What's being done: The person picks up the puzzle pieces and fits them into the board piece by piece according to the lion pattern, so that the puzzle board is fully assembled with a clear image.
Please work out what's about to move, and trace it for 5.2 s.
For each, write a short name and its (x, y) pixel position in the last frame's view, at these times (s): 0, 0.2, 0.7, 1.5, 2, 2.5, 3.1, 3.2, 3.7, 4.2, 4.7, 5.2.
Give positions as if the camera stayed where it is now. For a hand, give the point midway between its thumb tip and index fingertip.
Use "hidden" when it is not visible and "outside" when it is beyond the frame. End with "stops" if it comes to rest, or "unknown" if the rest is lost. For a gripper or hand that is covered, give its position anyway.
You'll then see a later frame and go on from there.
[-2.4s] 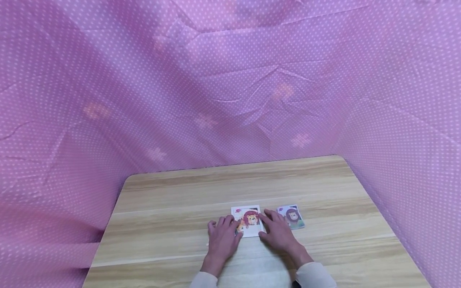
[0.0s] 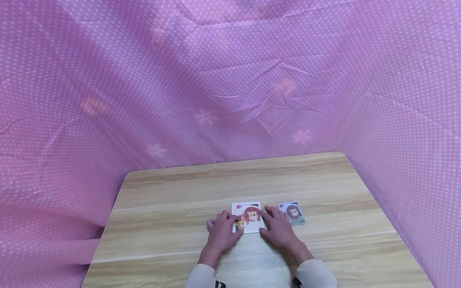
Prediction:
orange and green puzzle piece: hidden hidden hidden hidden (214, 237) (214, 237) (212, 234) (213, 235) (223, 239) (236, 235) (239, 225) (244, 223)
left hand: (238, 223) (238, 223) (237, 221) (223, 225) (216, 230) (210, 236) (208, 234) (208, 234) (217, 235) (229, 231) (233, 222) (238, 220)

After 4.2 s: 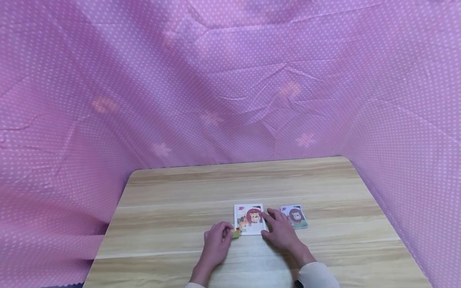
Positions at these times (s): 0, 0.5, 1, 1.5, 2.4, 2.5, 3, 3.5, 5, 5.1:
orange and green puzzle piece: (236, 234) (240, 224) (245, 223) (247, 224) (254, 228) stops
left hand: (230, 230) (235, 221) (240, 219) (241, 220) (249, 226) (248, 226) (246, 225) (240, 228) (224, 235) (224, 235)

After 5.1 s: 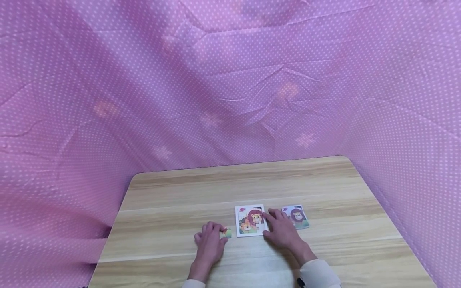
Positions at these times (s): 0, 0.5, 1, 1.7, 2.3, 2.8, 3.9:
green and red corner puzzle piece: (227, 233) (226, 228) (228, 228) (244, 229) (253, 227) (256, 223) (256, 222)
left hand: (223, 234) (221, 228) (224, 227) (240, 227) (250, 225) (252, 221) (252, 219)

